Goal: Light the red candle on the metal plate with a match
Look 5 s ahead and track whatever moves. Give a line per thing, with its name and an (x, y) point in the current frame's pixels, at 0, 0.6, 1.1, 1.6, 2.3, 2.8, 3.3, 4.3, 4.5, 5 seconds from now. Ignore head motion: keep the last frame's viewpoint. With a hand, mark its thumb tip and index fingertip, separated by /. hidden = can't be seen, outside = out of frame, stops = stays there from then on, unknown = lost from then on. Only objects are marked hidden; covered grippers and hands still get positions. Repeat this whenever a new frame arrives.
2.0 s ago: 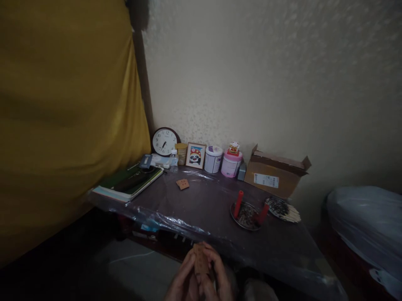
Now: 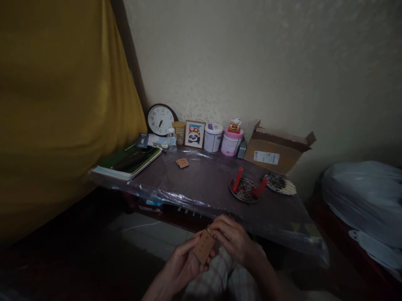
brown cardboard matchbox: (204, 246) (204, 245) (204, 244) (203, 243) (205, 232) (207, 226) (208, 223) (217, 219) stops
left hand: (199, 236)/(210, 236) (199, 237)/(209, 233) (199, 237)/(209, 226) (197, 236)/(207, 222) (199, 227)/(206, 209) (201, 221)/(209, 204) (204, 216)/(212, 209) (214, 227)/(217, 211) (214, 230)/(216, 212) (212, 225)/(212, 213)

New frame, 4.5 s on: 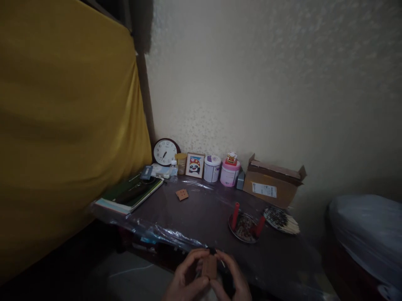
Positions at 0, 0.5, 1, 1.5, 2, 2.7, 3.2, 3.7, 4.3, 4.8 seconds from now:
brown cardboard matchbox: (210, 268) (209, 267) (209, 264) (210, 266) (212, 267) (209, 260) (211, 260) (212, 260) (212, 257) (206, 253)
wooden match: hidden hidden (226, 257) (223, 263) (222, 267) (225, 257) (219, 259) (219, 259) (220, 252) (230, 243)
left hand: (206, 280)/(209, 256) (205, 273)/(206, 257) (206, 269)/(209, 259) (208, 274)/(210, 261) (207, 276)/(208, 264) (207, 265)/(209, 259) (206, 265)/(209, 259) (207, 264)/(209, 259) (205, 258)/(208, 255) (201, 256)/(204, 251)
right hand: (213, 277)/(218, 255) (227, 270)/(224, 256) (232, 266)/(229, 264) (229, 272)/(223, 266) (227, 275)/(223, 270) (233, 269)/(228, 267) (228, 271)/(222, 267) (228, 270)/(222, 266) (229, 263)/(224, 258) (236, 247)/(231, 246)

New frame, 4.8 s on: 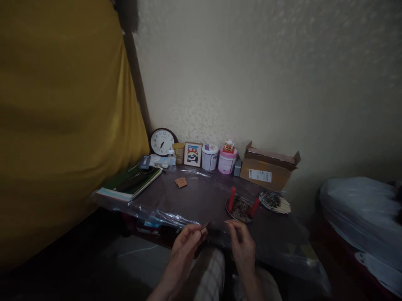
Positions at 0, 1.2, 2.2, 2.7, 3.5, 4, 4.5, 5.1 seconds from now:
brown cardboard matchbox: (203, 231) (199, 229) (193, 228) stops
wooden match: (226, 222) (227, 215) (235, 211) (236, 208) (239, 201) (240, 195) (241, 191) (239, 189)
left hand: (199, 233)/(202, 229) (194, 232)/(197, 228) (188, 230)/(192, 227) (189, 230)/(191, 228) (188, 229)/(191, 227) (189, 229)/(192, 227) (187, 229)/(190, 227) (186, 230)/(189, 228)
right hand: (231, 225)/(227, 224) (234, 220)/(232, 220) (242, 214)/(240, 215) (242, 211)/(240, 212) (246, 203)/(245, 204) (245, 197)/(244, 199) (246, 193)/(245, 195) (244, 192)/(244, 192)

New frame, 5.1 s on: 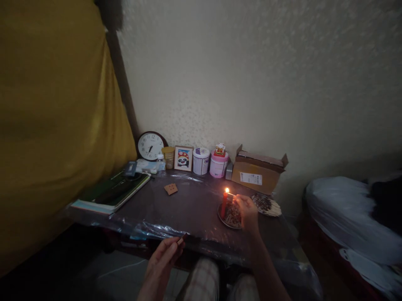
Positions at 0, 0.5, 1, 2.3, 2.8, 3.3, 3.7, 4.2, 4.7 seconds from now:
brown cardboard matchbox: (180, 242) (181, 241) (181, 241) (180, 241) (179, 242) (173, 243) (172, 242) (172, 242) (179, 241)
wooden match: (231, 194) (231, 194) (230, 194) (232, 193) (219, 200) (200, 214) (199, 222) (221, 224) (272, 224)
right hand: (236, 197)/(237, 197) (236, 196)/(235, 197) (235, 197)/(235, 197) (236, 196)/(236, 197) (229, 198)/(229, 205) (204, 213)/(207, 218) (208, 219)/(211, 223) (224, 225)/(226, 230) (278, 227)/(277, 228)

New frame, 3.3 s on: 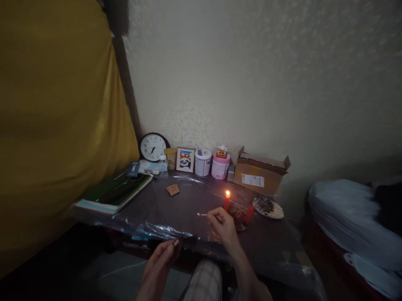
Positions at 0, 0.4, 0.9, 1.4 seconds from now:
wooden match: (203, 215) (202, 223) (223, 225) (274, 226)
right hand: (207, 214)/(209, 218) (210, 219)/(214, 223) (227, 226)/(228, 230) (280, 228)/(279, 230)

